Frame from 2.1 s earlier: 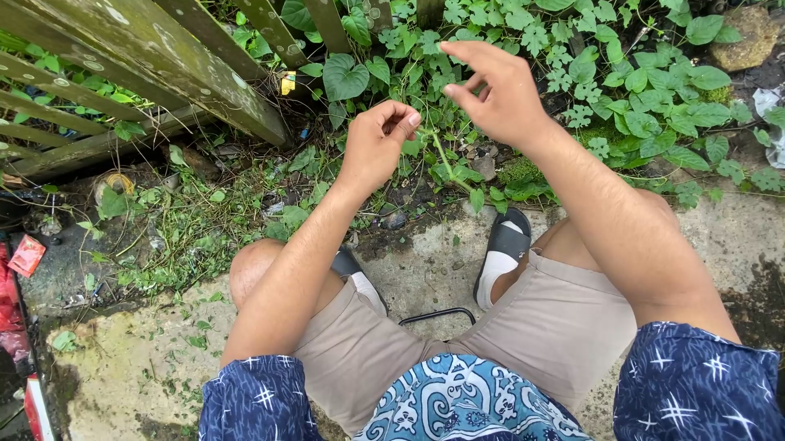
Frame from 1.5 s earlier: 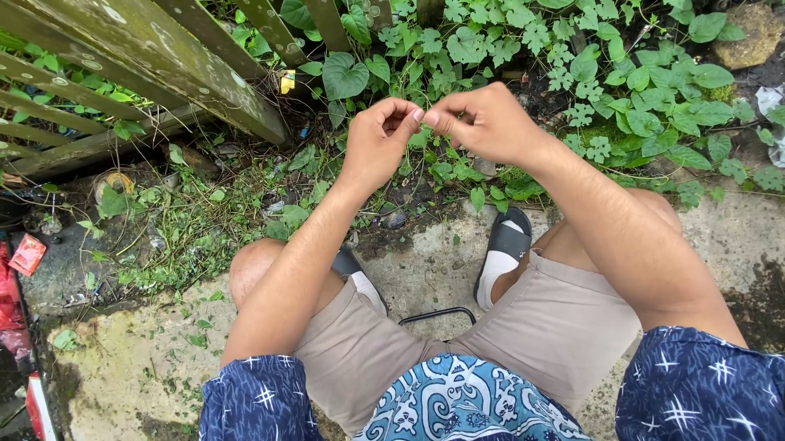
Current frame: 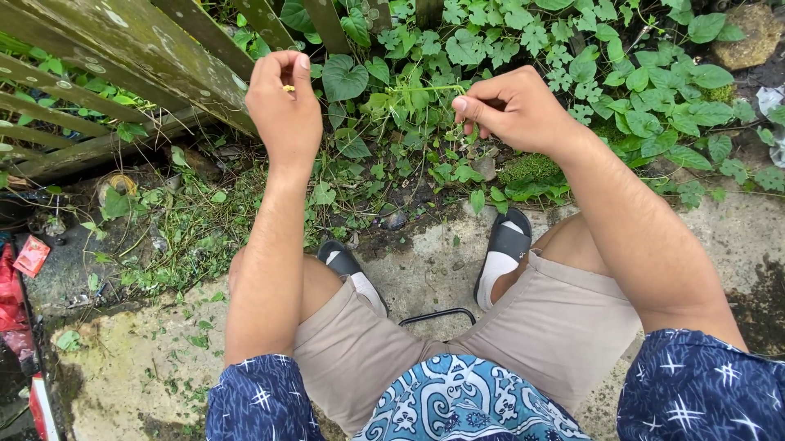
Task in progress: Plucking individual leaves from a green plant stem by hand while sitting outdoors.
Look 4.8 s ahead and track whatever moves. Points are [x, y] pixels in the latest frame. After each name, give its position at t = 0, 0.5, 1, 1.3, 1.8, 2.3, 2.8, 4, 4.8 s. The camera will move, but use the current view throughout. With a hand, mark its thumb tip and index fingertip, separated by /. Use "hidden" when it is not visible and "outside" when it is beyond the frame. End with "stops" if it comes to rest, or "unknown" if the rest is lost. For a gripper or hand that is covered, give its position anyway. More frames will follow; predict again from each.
green leafy vine stem: [420, 89] [438, 102] [439, 90] [440, 102] [422, 89] [422, 119] [425, 98] [432, 121] [420, 98]
left hand: [301, 59]/[305, 64] [261, 64]/[265, 62] [432, 123]/[434, 110] [443, 127]/[445, 138] [365, 77]/[382, 91] [367, 80]/[367, 100] [299, 61]/[308, 87] [437, 143]/[444, 94] [401, 107]/[407, 109]
right hand: [454, 104]/[458, 124] [471, 87]/[471, 107] [454, 96]/[455, 118] [451, 99]/[455, 125] [454, 102]/[459, 129] [442, 122]/[453, 142] [469, 93]/[475, 119] [442, 152]/[440, 147] [456, 126]/[449, 104]

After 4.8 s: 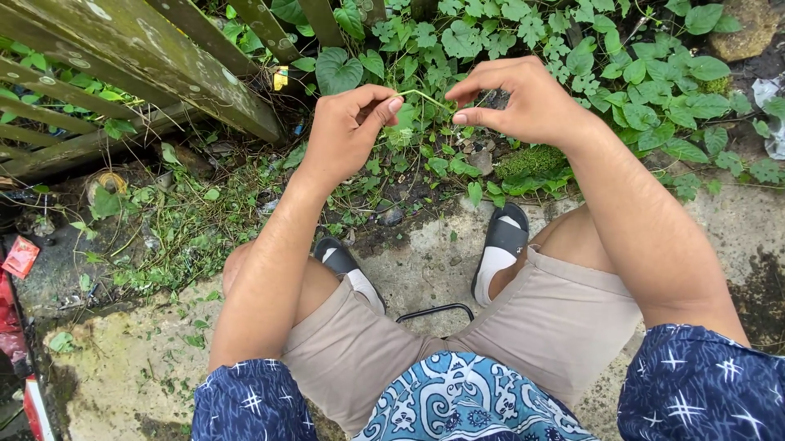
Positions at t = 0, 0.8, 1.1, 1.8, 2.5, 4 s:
green leafy vine stem: [417, 93] [424, 57] [415, 42] [394, 55] [402, 61] [415, 120]
left hand: [397, 103]/[404, 105] [374, 86]/[384, 93] [357, 76]/[365, 83] [341, 74]/[354, 67] [344, 76]/[358, 73] [368, 92]/[381, 91]
right hand: [454, 121]/[447, 99] [523, 20]/[518, 21] outside [474, 72]/[473, 67] [472, 73]/[478, 7] [444, 175]/[485, 168]

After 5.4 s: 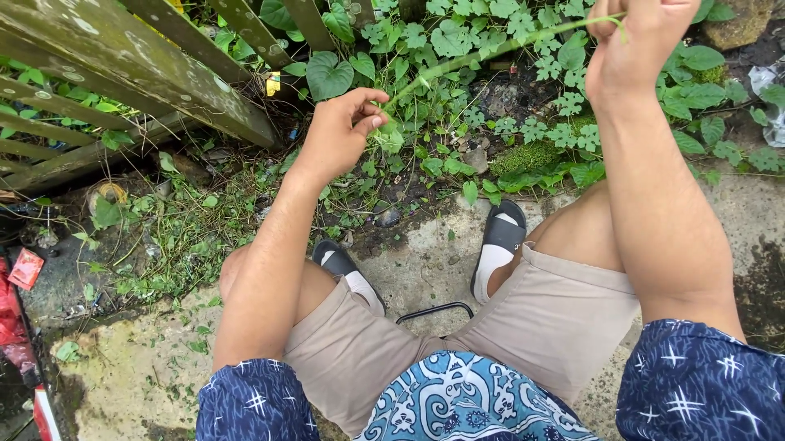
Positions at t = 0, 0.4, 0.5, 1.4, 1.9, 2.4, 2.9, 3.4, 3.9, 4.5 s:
green leafy vine stem: [472, 58] [385, 51] [384, 50] [360, 63] [344, 66] [255, 58] [356, 60] [402, 57] [402, 58] [396, 60]
lobed green leaf: hidden hidden hidden hidden hidden [445, 94] [425, 92] [409, 107] [416, 119] [433, 117]
left hand: [378, 120]/[388, 100] [381, 107]/[387, 93] [382, 104]/[388, 92] [385, 100]/[384, 91] [371, 89]/[371, 85] [272, 60]/[273, 55] [359, 95]/[364, 82] [409, 116]/[405, 92] [390, 103]/[404, 98] [388, 101]/[393, 102]
right hand: outside [483, 40]/[486, 9] [449, 81]/[447, 53] [393, 126]/[386, 104] [396, 113]/[394, 110] [426, 81]/[425, 80] [432, 80]/[441, 52] [417, 105]/[425, 75] [421, 105]/[426, 81] [432, 93]/[441, 70]

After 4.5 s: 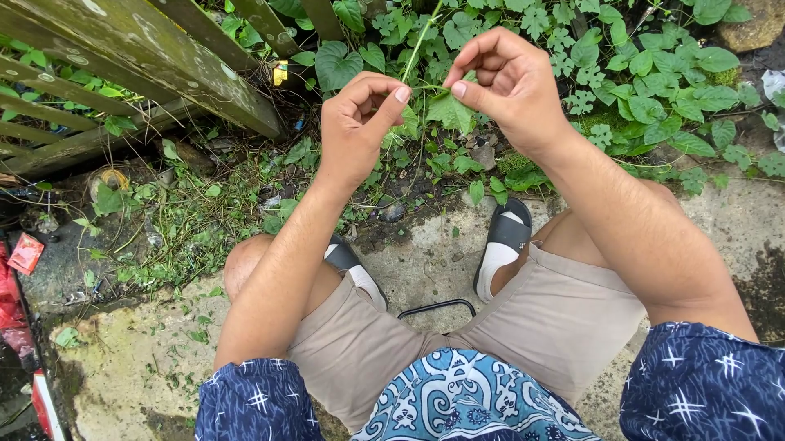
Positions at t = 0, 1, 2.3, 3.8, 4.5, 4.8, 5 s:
green leafy vine stem: [415, 51] [360, 41] [409, 49] [420, 57] [373, 44] stops
lobed green leaf: [450, 111] [491, 75] [411, 94] [416, 99] [377, 67] [380, 65] [383, 66]
left hand: [405, 93]/[409, 94] [356, 66]/[368, 98] [416, 97]/[420, 99] [419, 104]/[417, 114] [383, 79]/[384, 89] stops
right hand: [450, 87]/[460, 63] [495, 47]/[514, 18] [425, 107]/[426, 98] [432, 105]/[433, 107] [480, 55]/[485, 51] [474, 61]/[471, 56] [465, 74]/[472, 74]

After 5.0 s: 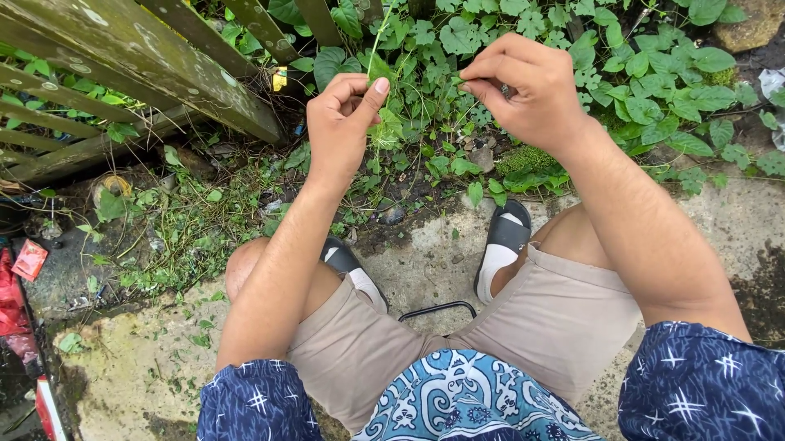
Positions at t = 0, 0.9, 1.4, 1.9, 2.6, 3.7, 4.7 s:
green leafy vine stem: [374, 49] [429, 63] [395, 56] [403, 61] [390, 63] [395, 57] [386, 62]
lobed green leaf: [379, 71] [416, 105] [423, 108] [423, 116] hidden hidden hidden
left hand: [384, 84]/[386, 90] [427, 118]/[424, 117] [424, 115]/[423, 100] [422, 116]/[421, 122] [414, 109]/[414, 115] [422, 115]/[428, 114] [415, 118]/[416, 125]
right hand: [460, 78]/[466, 78] [431, 116]/[424, 102] [430, 113]/[429, 108] [432, 116]/[434, 113] [455, 84]/[457, 82] [425, 116]/[425, 108] [422, 122]/[422, 115]

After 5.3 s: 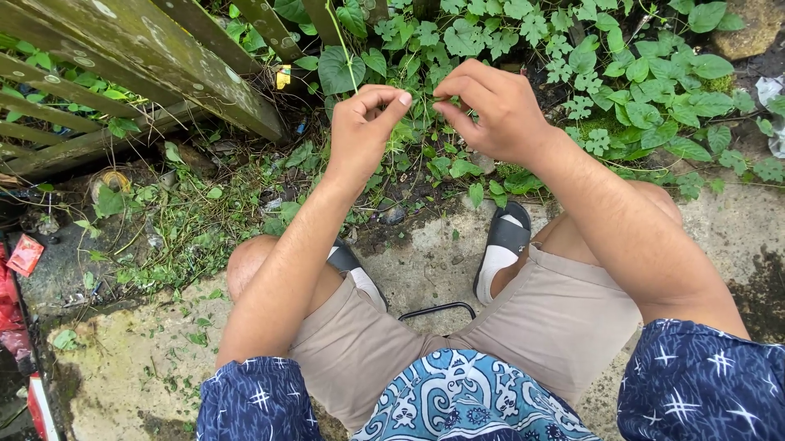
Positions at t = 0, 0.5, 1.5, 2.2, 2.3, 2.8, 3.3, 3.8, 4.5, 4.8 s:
green leafy vine stem: [347, 59] [378, 57] [347, 57] [354, 71] [357, 81] [431, 72] [455, 74] [449, 73] [457, 74] [483, 67]
left hand: [408, 98]/[412, 98] [406, 96]/[421, 95] [405, 100]/[414, 96] [404, 90]/[417, 68] [402, 88]/[415, 64] [411, 102]/[398, 57] [433, 114]/[431, 99] [422, 105]/[426, 99] [424, 110]/[430, 108] [426, 113]/[431, 112]
right hand: [434, 103]/[438, 94] [451, 85]/[450, 81] [456, 88]/[459, 83] [405, 159]/[408, 143] [403, 160]/[405, 147] [412, 119]/[411, 116] [435, 93]/[432, 90] [441, 86]/[436, 75] [440, 90]/[441, 85] [440, 96]/[445, 92]

